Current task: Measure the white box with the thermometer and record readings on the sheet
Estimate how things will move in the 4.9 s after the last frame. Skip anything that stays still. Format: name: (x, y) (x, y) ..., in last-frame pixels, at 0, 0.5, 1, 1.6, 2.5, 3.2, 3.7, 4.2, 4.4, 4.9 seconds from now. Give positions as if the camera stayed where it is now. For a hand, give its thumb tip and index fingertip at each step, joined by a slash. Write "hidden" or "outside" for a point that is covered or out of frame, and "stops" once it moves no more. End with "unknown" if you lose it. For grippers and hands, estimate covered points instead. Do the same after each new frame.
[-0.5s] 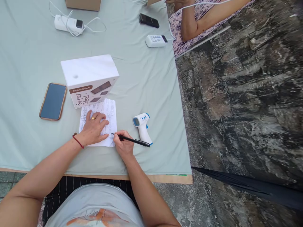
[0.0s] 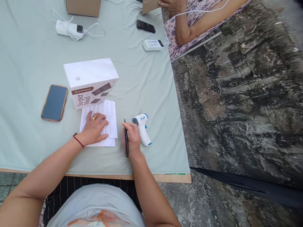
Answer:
white Super Meal box: (92, 84) (92, 84) (91, 84) (102, 99) (102, 99) (99, 95) (95, 88) (97, 84) (98, 81) (98, 81)
white and blue infrared thermometer: (143, 128) (143, 128) (143, 122) (115, 109) (110, 110) (149, 138) (139, 126) (142, 127) stops
black pen: (126, 139) (120, 132) (120, 132) (120, 132) (120, 132) (120, 132) (120, 132) (120, 132) (120, 129) (128, 130)
left hand: (106, 134)/(107, 126) (86, 106)/(67, 89) (84, 102)/(73, 88) (93, 107)/(88, 99) (95, 108)/(89, 99) (93, 106)/(86, 97) (91, 106)/(82, 94) (86, 101)/(76, 88) (81, 99)/(70, 87) (104, 120)/(105, 114)
right hand: (125, 130)/(120, 124) (130, 128)/(125, 119) (136, 126)/(139, 122) (117, 110)/(110, 112) (113, 112)/(109, 114) (136, 138)/(129, 139) (133, 129)/(140, 125) (130, 131)/(132, 127) (118, 131)/(122, 125) (130, 130)/(130, 122)

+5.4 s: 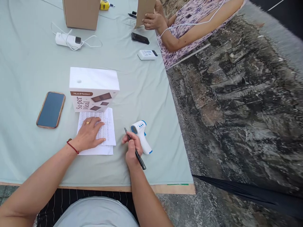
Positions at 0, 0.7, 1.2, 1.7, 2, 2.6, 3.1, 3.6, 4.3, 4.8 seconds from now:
black pen: (135, 149) (133, 154) (129, 154) (128, 153) (128, 154) (129, 154) (128, 153) (129, 153) (124, 147) (116, 140)
right hand: (129, 139)/(125, 134) (116, 145)/(116, 146) (113, 145)/(113, 146) (113, 145)/(113, 147) (113, 145)/(113, 147) (114, 145)/(113, 147) (114, 145)/(113, 147) (115, 145)/(114, 147) (123, 138)/(119, 131) (120, 135)/(117, 126)

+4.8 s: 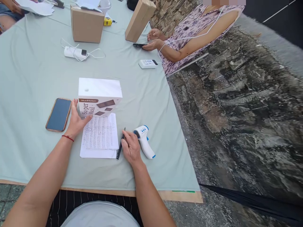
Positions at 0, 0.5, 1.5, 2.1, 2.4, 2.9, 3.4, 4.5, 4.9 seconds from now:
white Super Meal box: (101, 97) (102, 100) (108, 112) (108, 112) (108, 112) (106, 111) (103, 109) (96, 100) (93, 97)
white and blue infrared thermometer: (143, 140) (146, 139) (120, 120) (120, 121) (120, 122) (128, 139) (136, 151) (139, 140) (139, 140)
black pen: (121, 144) (119, 153) (119, 153) (119, 153) (119, 153) (119, 153) (119, 153) (119, 153) (124, 138)
right hand: (124, 139)/(120, 130) (128, 139)/(129, 131) (117, 122)/(113, 124) (117, 122)/(113, 126) (115, 123)/(113, 125) (124, 140)/(121, 138) (131, 151)/(129, 153) (124, 140)/(125, 138) (123, 141)/(119, 132)

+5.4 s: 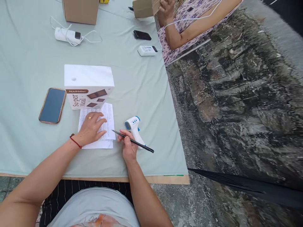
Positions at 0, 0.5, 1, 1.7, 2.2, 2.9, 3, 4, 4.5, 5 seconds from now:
white Super Meal box: (89, 86) (89, 86) (89, 86) (89, 86) (89, 86) (89, 86) (89, 86) (91, 89) (92, 89) (98, 101)
white and blue infrared thermometer: (134, 129) (134, 129) (134, 129) (134, 129) (134, 129) (134, 129) (134, 129) (133, 129) (133, 128) (123, 115)
black pen: (134, 141) (129, 144) (127, 145) (127, 145) (128, 144) (129, 145) (131, 145) (119, 129) stops
left hand: (105, 130)/(105, 124) (105, 138)/(107, 128) (105, 138)/(106, 128) (105, 138)/(106, 128) (105, 138)/(106, 128) (105, 137)/(106, 128) (105, 138)/(106, 128) (79, 105)/(59, 91) (84, 106)/(72, 93) (89, 109)/(82, 103)
right hand: (124, 136)/(119, 131) (113, 139)/(114, 139) (113, 139)/(113, 141) (113, 139)/(113, 141) (113, 139)/(114, 141) (114, 139)/(114, 141) (116, 139)/(116, 141) (124, 122)/(113, 118) (129, 133)/(136, 126) (123, 120)/(118, 125)

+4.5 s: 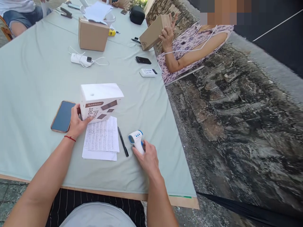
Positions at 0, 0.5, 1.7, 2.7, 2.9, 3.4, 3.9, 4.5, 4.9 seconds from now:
white Super Meal box: (100, 102) (105, 113) (106, 114) (103, 111) (104, 112) (93, 99) (97, 101) (100, 101) (100, 101)
white and blue infrared thermometer: (137, 142) (130, 128) (118, 124) (139, 154) (138, 154) (144, 141) stops
black pen: (123, 142) (123, 142) (123, 142) (123, 142) (123, 142) (123, 142) (123, 142) (129, 149) (135, 161)
left hand: (93, 117)/(82, 105) (97, 120)/(90, 114) (99, 122)/(95, 115) (98, 119)/(93, 112) (97, 120)/(92, 112) (91, 116)/(82, 104) (89, 115)/(85, 105) (105, 134)/(108, 131) (110, 145)/(112, 140)
right hand: (134, 146)/(141, 140) (129, 132)/(124, 137) (117, 124)/(113, 126) (131, 154)/(126, 155) (130, 154)/(125, 155) (138, 144)/(144, 141) (129, 140)/(131, 137) (131, 145)/(129, 140) (126, 151)/(122, 147)

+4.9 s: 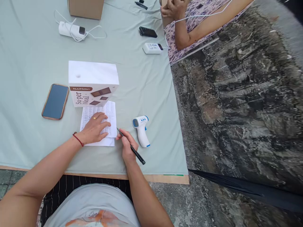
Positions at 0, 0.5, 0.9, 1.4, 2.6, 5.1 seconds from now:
black pen: (131, 146) (131, 145) (129, 145) (129, 145) (129, 145) (118, 132)
left hand: (106, 131)/(109, 127) (107, 135)/(109, 128) (106, 135)/(109, 128) (106, 134)/(109, 128) (106, 134)/(109, 128) (85, 101)/(77, 92)
right hand: (122, 137)/(119, 133) (114, 138)/(114, 139) (113, 138)/(113, 139) (113, 138)/(113, 140) (113, 139)/(113, 140) (135, 130)/(140, 125)

